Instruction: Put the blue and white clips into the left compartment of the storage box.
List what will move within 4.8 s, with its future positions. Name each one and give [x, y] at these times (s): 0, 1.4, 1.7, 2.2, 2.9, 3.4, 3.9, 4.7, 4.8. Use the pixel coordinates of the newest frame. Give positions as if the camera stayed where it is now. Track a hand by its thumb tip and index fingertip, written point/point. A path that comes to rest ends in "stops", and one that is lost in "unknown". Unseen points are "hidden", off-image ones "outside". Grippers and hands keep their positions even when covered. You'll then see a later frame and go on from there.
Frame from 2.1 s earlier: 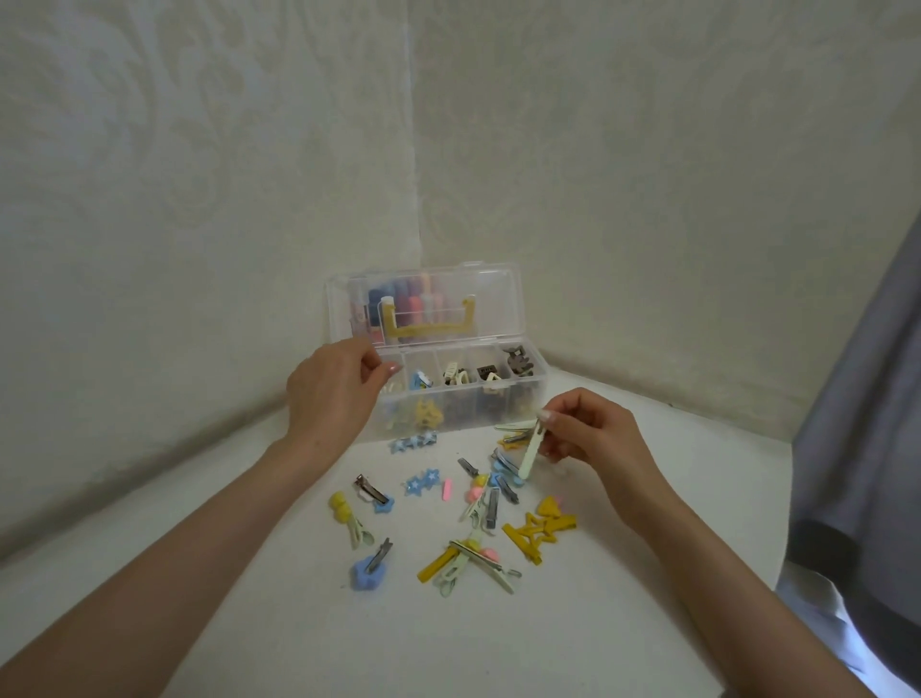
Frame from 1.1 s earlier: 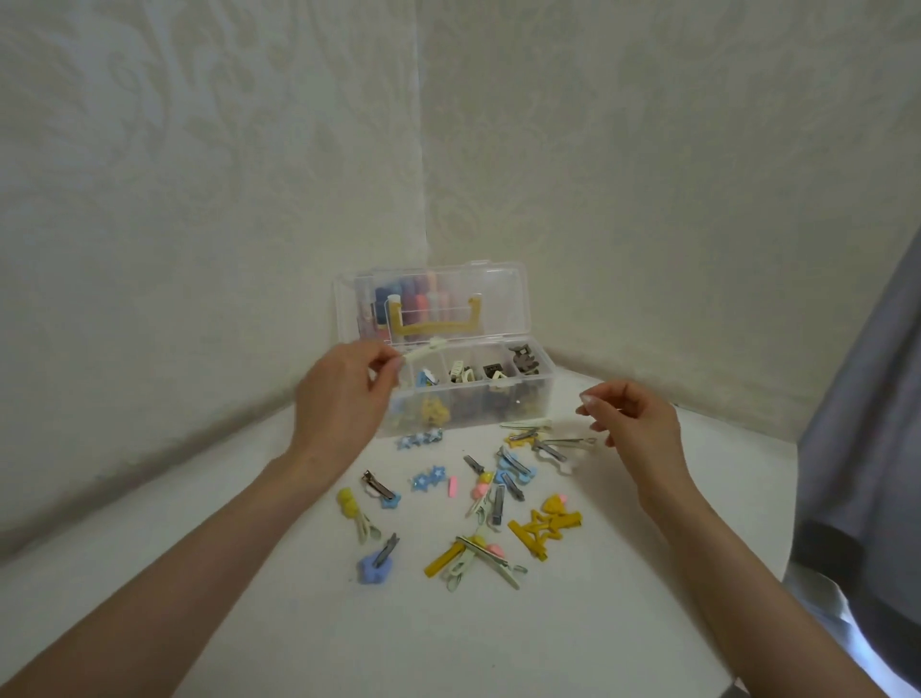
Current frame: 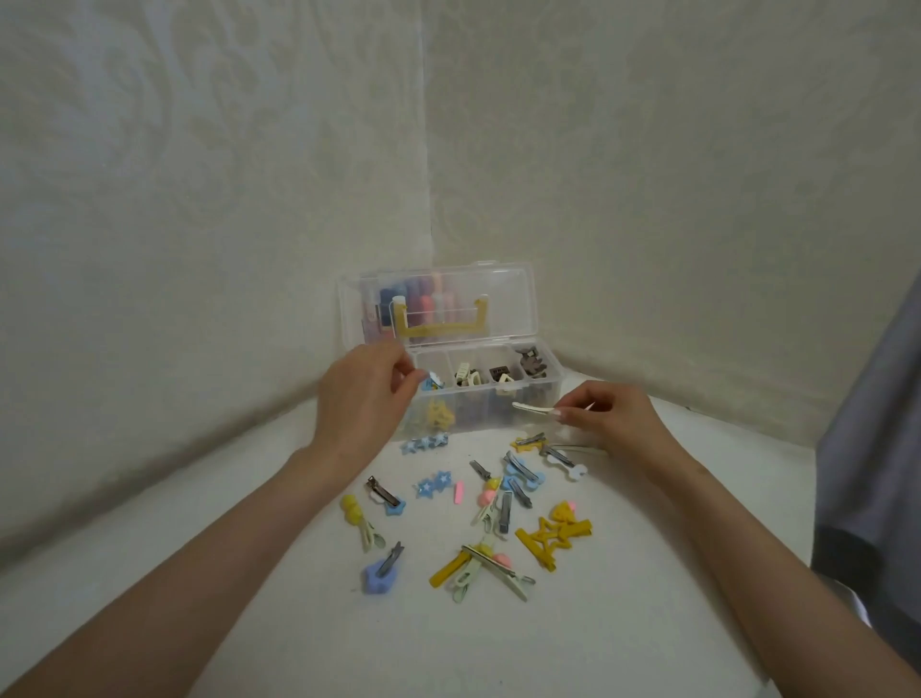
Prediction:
pale green hair clip: [537, 409] [396, 365] hidden hidden hidden hidden hidden hidden hidden
pale green hair clip: [580, 448] [571, 435] [570, 426] [555, 424] [404, 351] [416, 356] hidden hidden hidden
green clip with pink and yellow beads: [486, 499] [486, 499] [486, 499] [486, 499] [486, 499] [486, 499] [486, 499] [481, 477] [484, 469]
left hand: [423, 365]/[407, 376] [384, 356]/[372, 363] [412, 347]/[390, 364] [555, 429]/[536, 419] [392, 348]/[383, 360] [410, 354]/[397, 370] [410, 376]/[412, 381] [494, 491]/[474, 471] [489, 485]/[474, 465]
right hand: [552, 412]/[556, 416] [582, 441]/[578, 441] [580, 432]/[574, 429] [571, 429]/[578, 420] [568, 421]/[571, 432] [569, 423]/[573, 438] [546, 438]/[545, 445] [491, 475]/[482, 466] [495, 468]/[485, 463]

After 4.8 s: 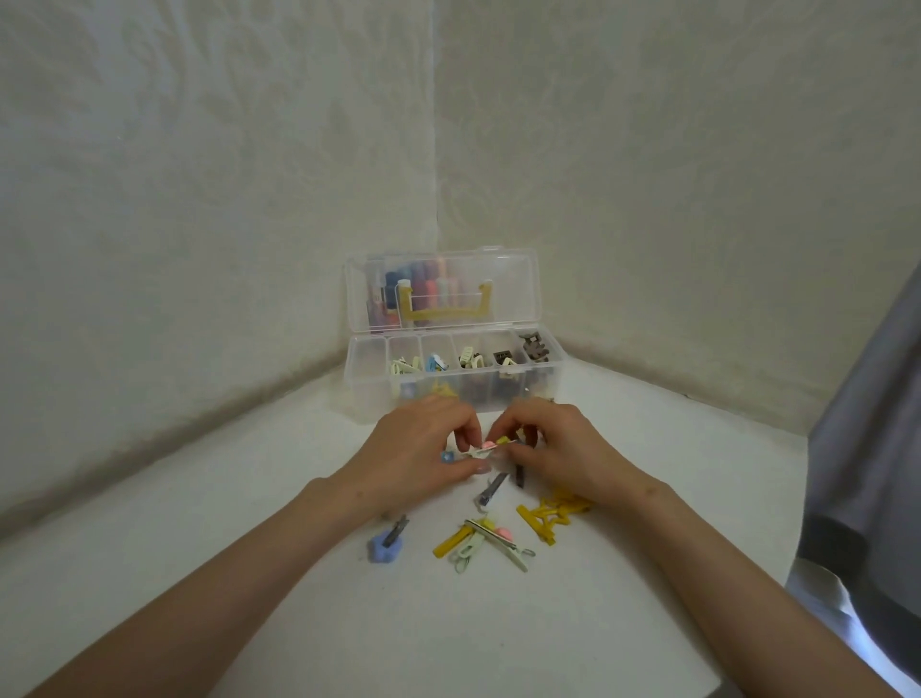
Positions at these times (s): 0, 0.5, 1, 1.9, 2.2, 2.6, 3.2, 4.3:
green clip with pink and yellow beads: [488, 448] [429, 362] [402, 348] [405, 361] stops
yellow star hair clip: [555, 511] hidden hidden [558, 509] [560, 505] [505, 442] [447, 387] [441, 366]
left hand: [492, 464]/[478, 444] [438, 373]/[416, 372] [414, 344]/[388, 344] [494, 451]/[488, 453] [502, 459]/[498, 460] [491, 437]/[490, 450] [434, 380]/[433, 386] [443, 346]/[440, 353]
right hand: [498, 448]/[488, 443] [517, 419]/[506, 408] [515, 416]/[505, 417] [577, 510]/[573, 499] [581, 511]/[583, 502] [523, 451]/[531, 445] [528, 434]/[521, 434] [515, 452]/[507, 457]

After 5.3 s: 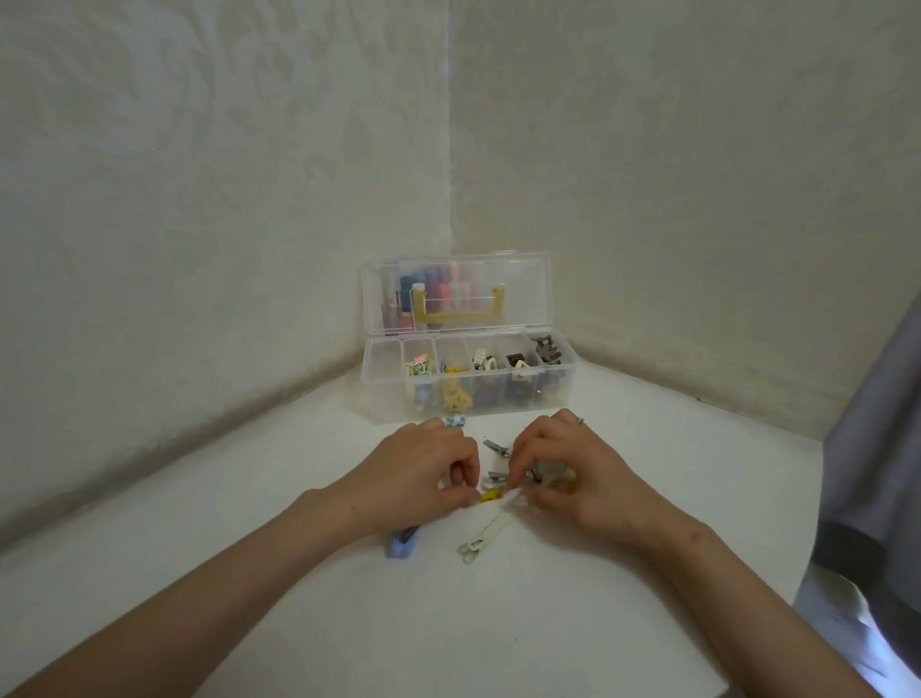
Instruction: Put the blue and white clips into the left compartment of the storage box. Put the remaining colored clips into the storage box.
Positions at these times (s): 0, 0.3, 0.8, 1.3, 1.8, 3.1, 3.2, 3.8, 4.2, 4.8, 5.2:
green clip with pink and yellow beads: hidden hidden hidden hidden hidden [535, 437] [529, 442] [418, 345] [428, 363] stops
pale green hair clip: [479, 541] [480, 534] [480, 516] [492, 461] [414, 344] hidden hidden hidden hidden hidden hidden
green clip with yellow beads: [384, 487] [384, 487] [384, 487] [384, 487] [384, 487] [384, 487] [384, 487] [384, 487] [384, 487] [384, 487] [449, 468]
periwinkle flower hair clip: [401, 544] [401, 544] [401, 544] [401, 544] [401, 544] [401, 544] [401, 544] [401, 544] [401, 544] [405, 542] [475, 488]
metal clip with small blue ornament: [406, 471] [406, 471] [406, 471] [406, 471] [406, 471] [406, 471] [406, 471] [406, 471] [406, 471] [406, 471] [455, 452]
blue three-star hair clip: [452, 462] [452, 462] [452, 462] [452, 462] [452, 462] [452, 462] [452, 462] [452, 462] [452, 462] [452, 462] [478, 457]
yellow bar hair clip: [562, 521] [562, 521] [562, 521] [562, 521] [562, 521] [562, 521] [562, 521] [562, 521] [562, 521] [575, 511] [553, 497]
left hand: [487, 489]/[476, 480] [477, 461]/[460, 468] [474, 517]/[463, 494] [484, 467]/[478, 455] [414, 337]/[393, 336] [531, 456]/[512, 456] [537, 470]/[515, 460] [424, 348]/[397, 356] [440, 350]/[412, 354] [399, 570]/[396, 454] [486, 501]/[465, 429]
right hand: [519, 495]/[508, 488] [494, 516]/[493, 503] [489, 516]/[495, 503] [515, 454]/[516, 457] [508, 508]/[511, 483] [544, 419]/[549, 426] [549, 415]/[552, 424] [540, 431]/[542, 439] [538, 436]/[539, 442] [554, 504]/[550, 424] [568, 501]/[562, 431]

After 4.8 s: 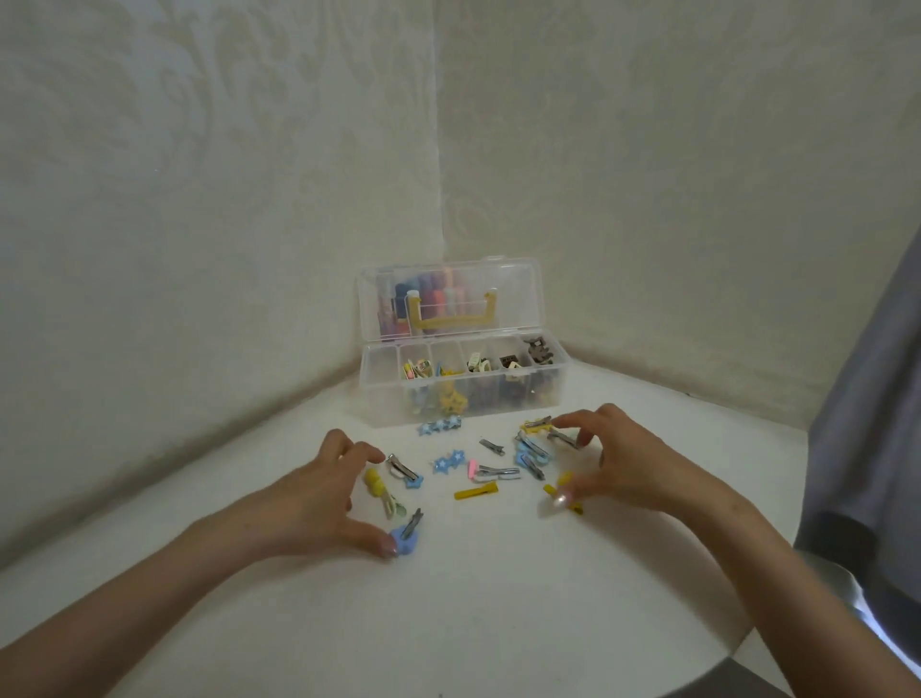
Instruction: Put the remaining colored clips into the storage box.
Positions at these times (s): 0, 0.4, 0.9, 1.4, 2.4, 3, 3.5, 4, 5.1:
green clip with yellow beads: [383, 491] [445, 466] [456, 454] [456, 454] [452, 436] [486, 437] [491, 434] [422, 356] [412, 371]
periwinkle flower hair clip: [404, 538] [471, 485] [482, 483] stops
metal clip with small blue ornament: [404, 472] [452, 452] [470, 442] stops
blue three-star hair clip: [449, 462] [474, 456] [489, 452] stops
blue and white patterned clip: [440, 426] [440, 426] [453, 422] [468, 421] [480, 421] stops
small pink clip: [472, 469] [477, 469] [494, 460] stops
yellow bar hair clip: [476, 491] [500, 484] [507, 488] stops
yellow bar hair clip: [563, 499] [545, 490] [517, 484] stops
yellow and pink ornament clip: [567, 479] [560, 473] [531, 461] stops
small yellow metal clip: [535, 426] [535, 426] [501, 423] hidden hidden hidden hidden hidden hidden
left hand: [399, 563]/[395, 455] [483, 498]/[461, 429] [428, 438]/[444, 421] [435, 438]/[450, 412] [438, 433]/[442, 433] [464, 423]/[468, 421] [470, 425]/[467, 440] [402, 352]/[401, 362] [425, 368]/[418, 372]
right hand: [548, 499]/[543, 422] [562, 495]/[556, 429] [551, 419]/[526, 407] [538, 420]/[516, 417] [535, 428]/[518, 425] [500, 445]/[499, 437] [505, 446]/[513, 431] [519, 411]/[515, 404] [536, 417]/[528, 418]

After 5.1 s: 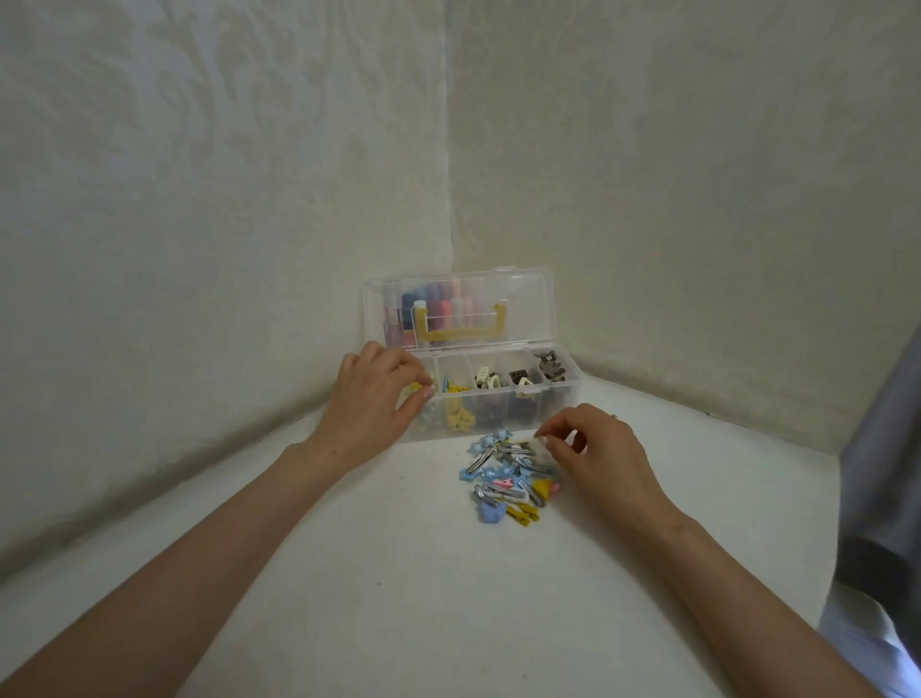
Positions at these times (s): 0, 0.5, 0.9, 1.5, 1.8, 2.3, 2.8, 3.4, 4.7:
metal clip with small blue ornament: [478, 463] [475, 463] [458, 459] [377, 372] hidden hidden hidden hidden hidden
light blue bone-shaped clip: [528, 461] [529, 461] [537, 459] [539, 441] [538, 438] [511, 446] [480, 406] [378, 373] [390, 413]
left hand: [431, 384]/[424, 387] [484, 462]/[483, 446] [459, 458]/[469, 448] [375, 367]/[372, 366] [398, 374]/[395, 369] [500, 456]/[504, 438] [468, 415]/[463, 403] [383, 372]/[363, 378] [487, 434]/[494, 432]
right hand: [547, 437]/[539, 439] [529, 463]/[534, 459] [552, 470]/[528, 454] [552, 455]/[526, 422] [548, 455]/[524, 417] [526, 450]/[523, 436] [543, 434]/[531, 426] [529, 456]/[523, 442] [525, 431]/[519, 443]

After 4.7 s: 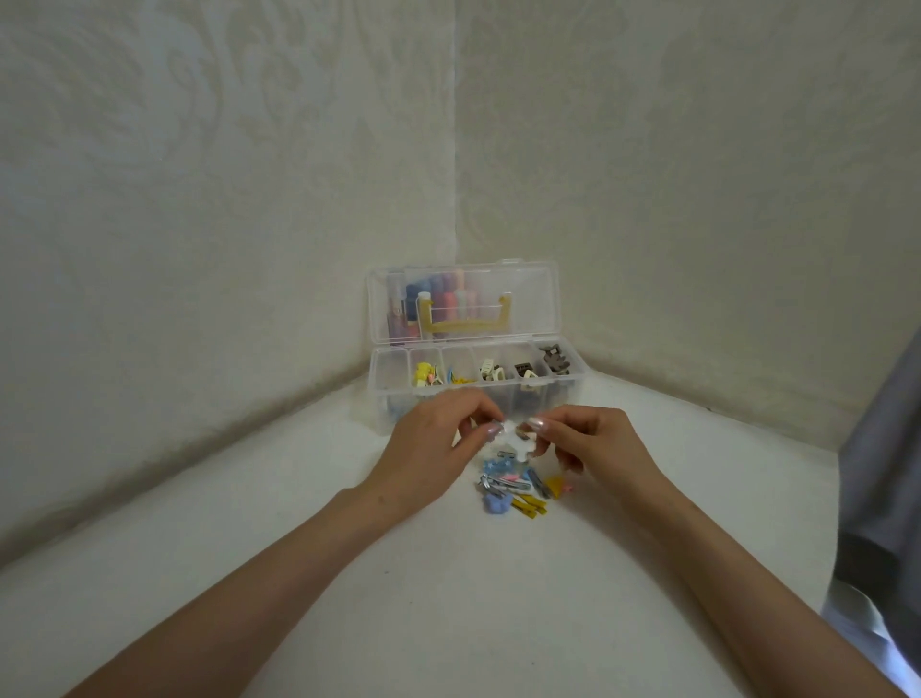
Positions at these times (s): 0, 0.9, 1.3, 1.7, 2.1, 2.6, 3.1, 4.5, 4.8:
small yellow metal clip: hidden [523, 439] [527, 442] [529, 435] [513, 430] [395, 343] [397, 404] stops
white bone-shaped clip: [514, 433] [386, 375] [388, 378] [389, 381] [389, 381] [389, 381] [389, 381] hidden hidden
small gray metal clip: [507, 455] [507, 455] [507, 455] [507, 455] [507, 455] [511, 454] [515, 458] [390, 383] [390, 383]
left hand: [494, 425]/[501, 423] [387, 344]/[389, 347] [442, 363]/[448, 362] [502, 434]/[509, 418] [508, 430]/[502, 428] [379, 333]/[378, 335] [387, 344]/[391, 343] [383, 336]/[377, 343] [384, 344]/[371, 353]
right hand: [532, 422]/[526, 435] [532, 440]/[532, 433] [537, 439]/[539, 440] [540, 432]/[539, 435] [537, 422]/[529, 431] [520, 453]/[518, 454] [526, 452]/[525, 456] [519, 435]/[510, 432] [513, 432]/[492, 413]

